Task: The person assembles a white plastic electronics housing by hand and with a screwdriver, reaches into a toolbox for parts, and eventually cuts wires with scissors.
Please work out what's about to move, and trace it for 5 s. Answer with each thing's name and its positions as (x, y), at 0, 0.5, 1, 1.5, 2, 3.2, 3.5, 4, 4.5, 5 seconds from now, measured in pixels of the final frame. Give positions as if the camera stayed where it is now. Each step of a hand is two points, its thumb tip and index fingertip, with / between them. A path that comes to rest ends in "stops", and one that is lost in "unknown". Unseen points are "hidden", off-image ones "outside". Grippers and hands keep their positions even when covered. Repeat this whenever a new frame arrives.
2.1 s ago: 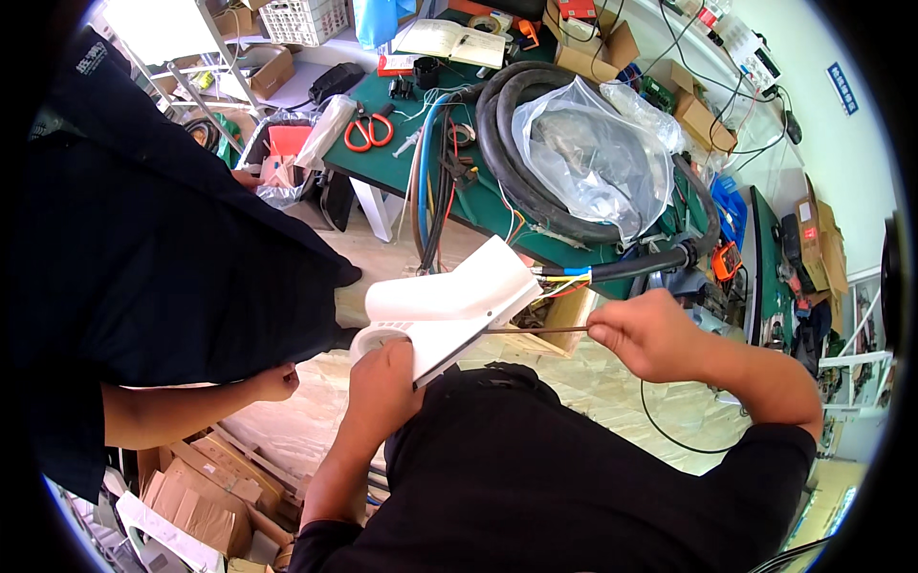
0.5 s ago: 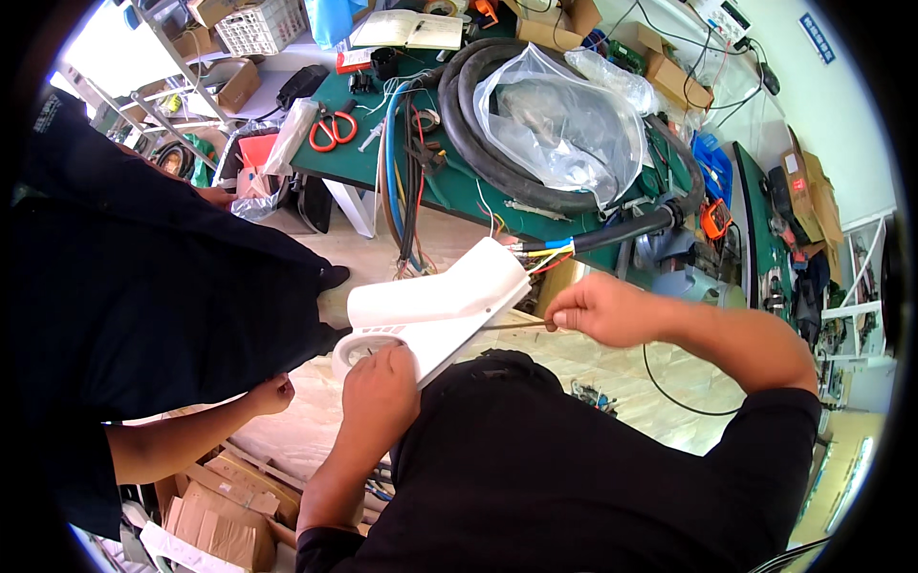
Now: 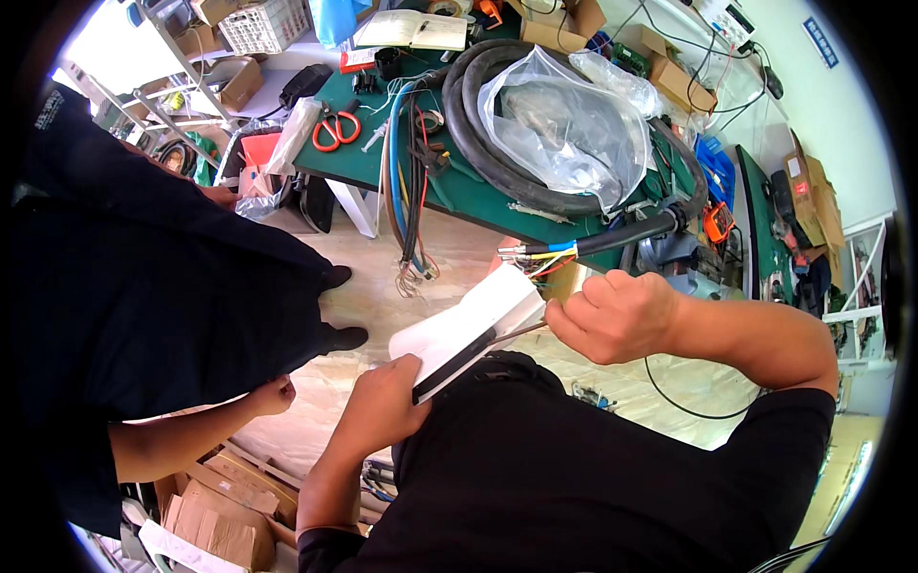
white plastic charging plug housing: (466, 328) (441, 301) (451, 294) (460, 300) (452, 304) (455, 316) (434, 304) (461, 321) (449, 305) (445, 306)
long-shaft screwdriver: (534, 328) (515, 296) (534, 265) (526, 282) (529, 294) (532, 307) (532, 309) (530, 317) (524, 300) (534, 301)
left hand: (424, 397)/(412, 377) (415, 368)/(403, 354) (414, 366)/(410, 345) (427, 373)/(411, 354) (423, 379)/(407, 358) (423, 387)/(408, 370) (415, 379)/(402, 362) (432, 393)/(416, 376) (426, 379)/(410, 362) (431, 376)/(412, 361)
right hand: (580, 319)/(586, 311) (553, 293)/(551, 286) (583, 256)/(581, 247) (581, 278)/(557, 262) (558, 300)/(576, 290) (568, 311)/(572, 307) (559, 316)/(557, 308) (576, 312)/(580, 307) (565, 305)/(569, 294) (556, 308)/(558, 297)

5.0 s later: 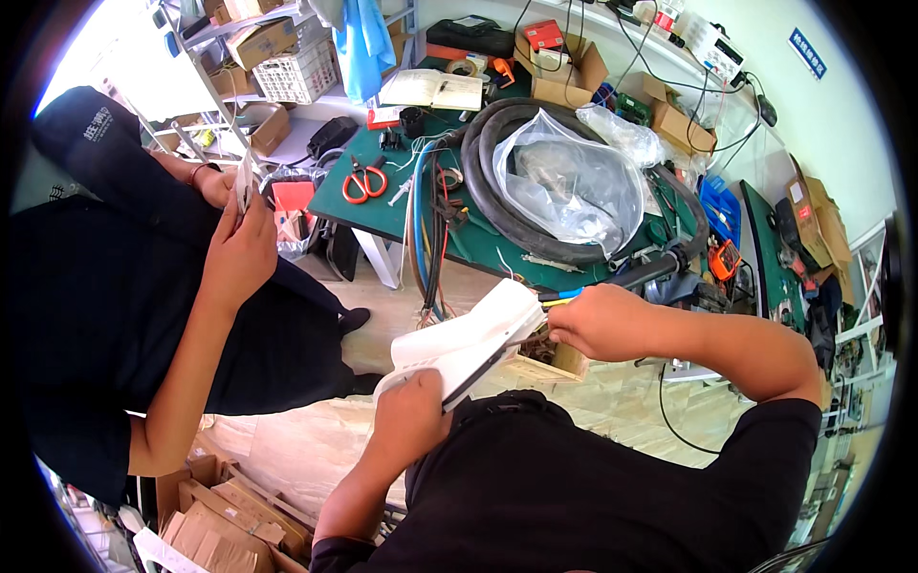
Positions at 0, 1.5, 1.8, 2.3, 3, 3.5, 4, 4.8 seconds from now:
white plastic charging plug housing: (462, 342) (466, 357) (457, 354) (474, 354) (464, 352) (472, 359) (464, 355) (462, 351)
long-shaft screwdriver: (539, 335) (526, 342) (538, 354) (526, 341) (529, 341) (530, 346) (523, 352) (521, 354)
left hand: (447, 405)/(431, 391) (441, 418)/(425, 404) (440, 417)/(426, 403) (445, 416)/(430, 404) (441, 416)/(425, 400) stops
right hand: (560, 341)/(561, 332) (557, 345)/(567, 334) (556, 355)/(559, 349) (566, 337)/(562, 331) (561, 344)/(562, 336) (562, 348)/(565, 340) (557, 355)/(562, 345) (555, 360)/(563, 353)

